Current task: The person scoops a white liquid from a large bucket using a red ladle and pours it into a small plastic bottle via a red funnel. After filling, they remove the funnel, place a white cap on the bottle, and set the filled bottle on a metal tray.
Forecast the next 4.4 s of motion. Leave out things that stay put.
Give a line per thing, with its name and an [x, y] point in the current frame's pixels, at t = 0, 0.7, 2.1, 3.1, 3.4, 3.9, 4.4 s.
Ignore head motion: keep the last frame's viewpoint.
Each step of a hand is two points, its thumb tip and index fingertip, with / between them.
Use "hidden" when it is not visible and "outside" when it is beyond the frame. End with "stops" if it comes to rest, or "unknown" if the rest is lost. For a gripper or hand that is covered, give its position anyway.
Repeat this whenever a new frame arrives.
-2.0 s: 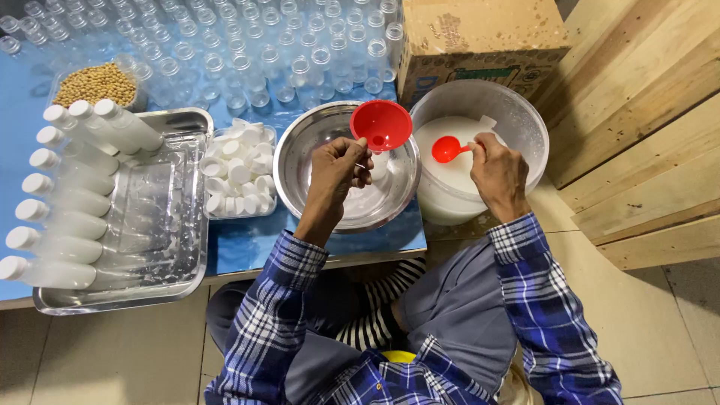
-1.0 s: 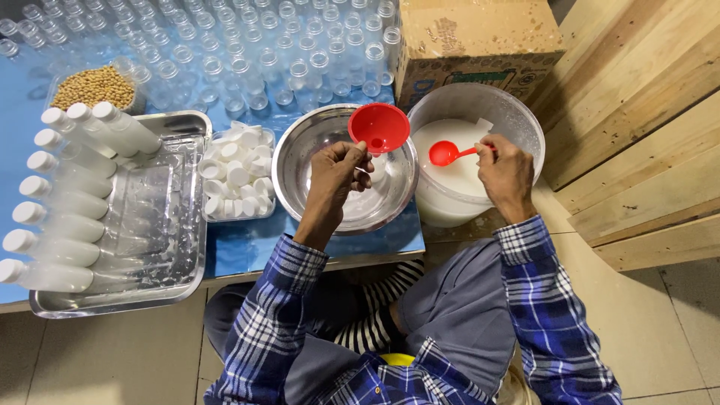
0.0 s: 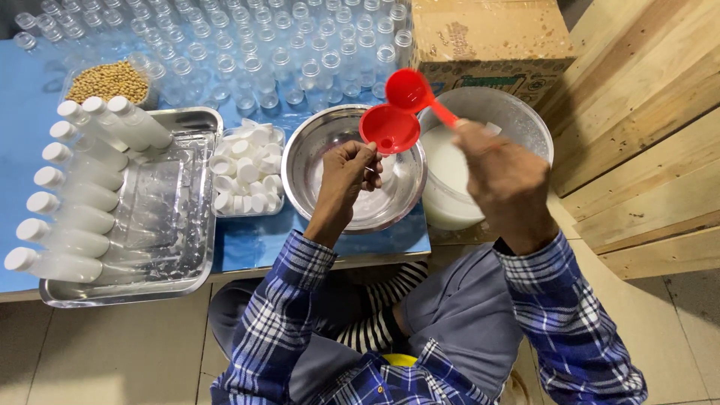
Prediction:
red plastic ladle: [425, 99] [462, 155] [422, 94] [466, 154] [471, 143] [447, 93] [414, 118]
right hand: [463, 137]/[460, 123] [479, 152]/[483, 149] [453, 127]/[452, 113] [484, 149]/[487, 147] [501, 139]/[502, 138] [481, 98]/[483, 92] [449, 143]/[437, 145]

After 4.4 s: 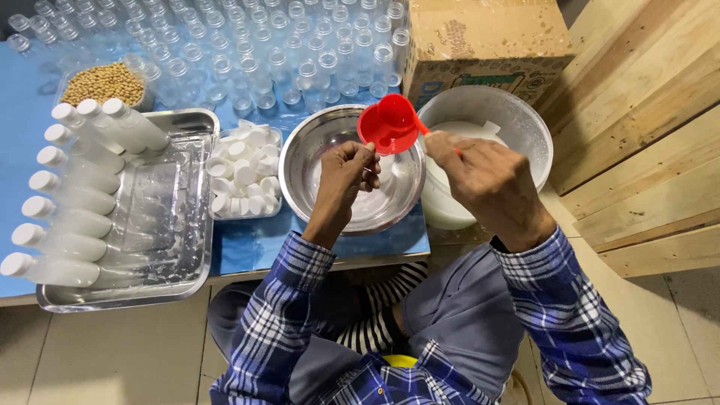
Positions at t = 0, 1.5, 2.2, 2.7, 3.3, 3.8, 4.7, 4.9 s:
red plastic ladle: [412, 119] [466, 95] [414, 123] [466, 135] [466, 145] [475, 99] [468, 110] [470, 140]
right hand: [446, 144]/[434, 146] [514, 93]/[514, 86] [446, 153]/[432, 153] [480, 135]/[486, 131] [491, 139]/[493, 137] [521, 96]/[524, 92] [492, 122]/[499, 115] [482, 139]/[488, 136]

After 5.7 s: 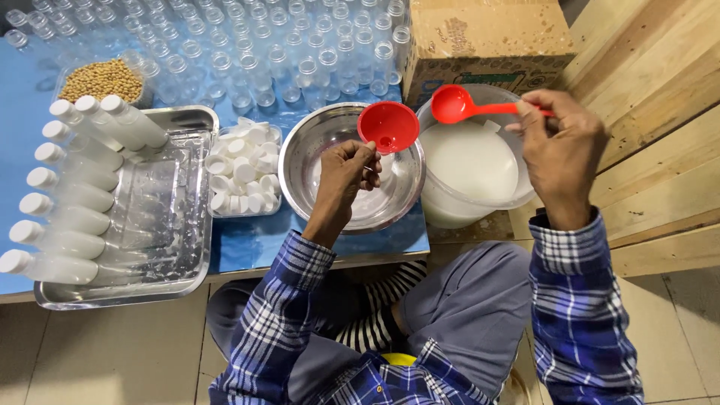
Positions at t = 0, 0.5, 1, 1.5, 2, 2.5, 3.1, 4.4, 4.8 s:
red plastic ladle: [475, 108] [419, 98] [467, 96] [468, 143] [467, 140] [464, 143] [484, 110] [466, 126] [464, 142]
right hand: [523, 105]/[524, 99] [455, 135]/[454, 120] [491, 114]/[497, 106] [482, 142]/[486, 135] [485, 138]/[488, 131] [494, 136]/[495, 132] [530, 97]/[531, 97] [489, 132]/[495, 121] [476, 142]/[482, 137]

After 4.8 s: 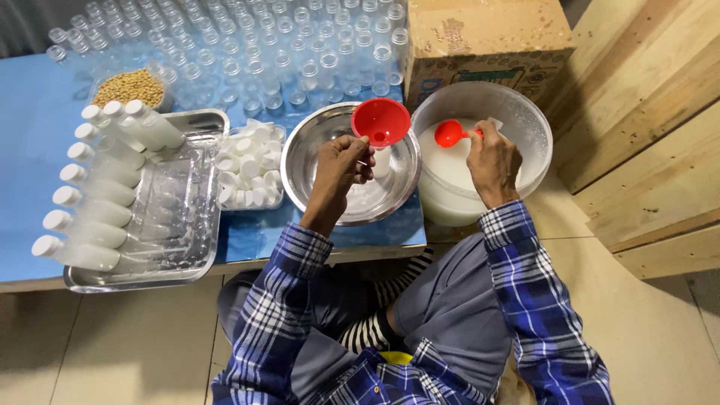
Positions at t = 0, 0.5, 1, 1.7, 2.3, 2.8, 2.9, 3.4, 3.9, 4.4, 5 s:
red plastic ladle: [458, 134] [453, 143] [453, 135] [404, 92] [459, 124] [454, 142] [455, 141] [429, 83] [458, 104] [459, 129] [391, 107]
right hand: [469, 133]/[475, 128] [466, 139]/[472, 135] [474, 131]/[479, 129] [442, 105]/[447, 92] [471, 124]/[478, 120] [468, 137]/[474, 134] [474, 134]/[479, 130] [474, 80]/[482, 73] [480, 110]/[481, 101] [487, 120]/[491, 118] [423, 131]/[412, 126]

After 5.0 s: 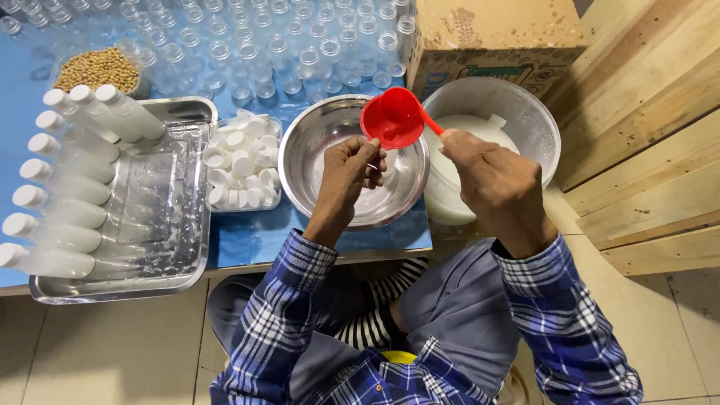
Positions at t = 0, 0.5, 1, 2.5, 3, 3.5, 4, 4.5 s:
red plastic ladle: [419, 114] [417, 114] [390, 130] [372, 170] [370, 170] [372, 173] [386, 184] [386, 184]
red plastic funnel: [389, 124] [389, 123] [358, 140] [326, 170] [326, 170] [318, 172] [310, 173] [310, 173]
left hand: [376, 138]/[382, 154] [373, 137]/[379, 152] [342, 157]/[350, 177] [343, 185]/[322, 173] [345, 184]/[329, 185] [336, 182]/[322, 179] [246, 201]/[232, 187] [212, 180]/[179, 166]
right hand: [454, 143]/[441, 136] [446, 150]/[441, 144] [423, 181]/[427, 170] [380, 193]/[386, 180] [378, 192]/[383, 187] [382, 188]/[386, 186] [327, 207]/[325, 196] [212, 172]/[182, 150]

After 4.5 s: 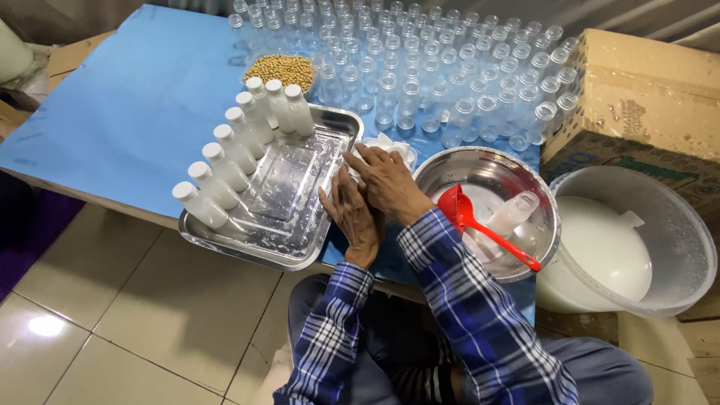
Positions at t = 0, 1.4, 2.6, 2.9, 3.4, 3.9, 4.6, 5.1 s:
white bottle cap: hidden [384, 176] [549, 187] [564, 197] [570, 194] [544, 199] [532, 199] [536, 202]
left hand: [365, 185]/[345, 165] [394, 190]/[386, 174] [550, 198]/[550, 173] [564, 202]/[569, 183] [552, 223]/[528, 175] [532, 220]/[529, 201] stops
right hand: [358, 177]/[344, 152] [384, 187]/[388, 164] [546, 191]/[548, 167] [556, 207]/[567, 180] [566, 208]/[564, 182] [546, 208]/[533, 195] [528, 207]/[529, 190] [538, 207]/[528, 182]

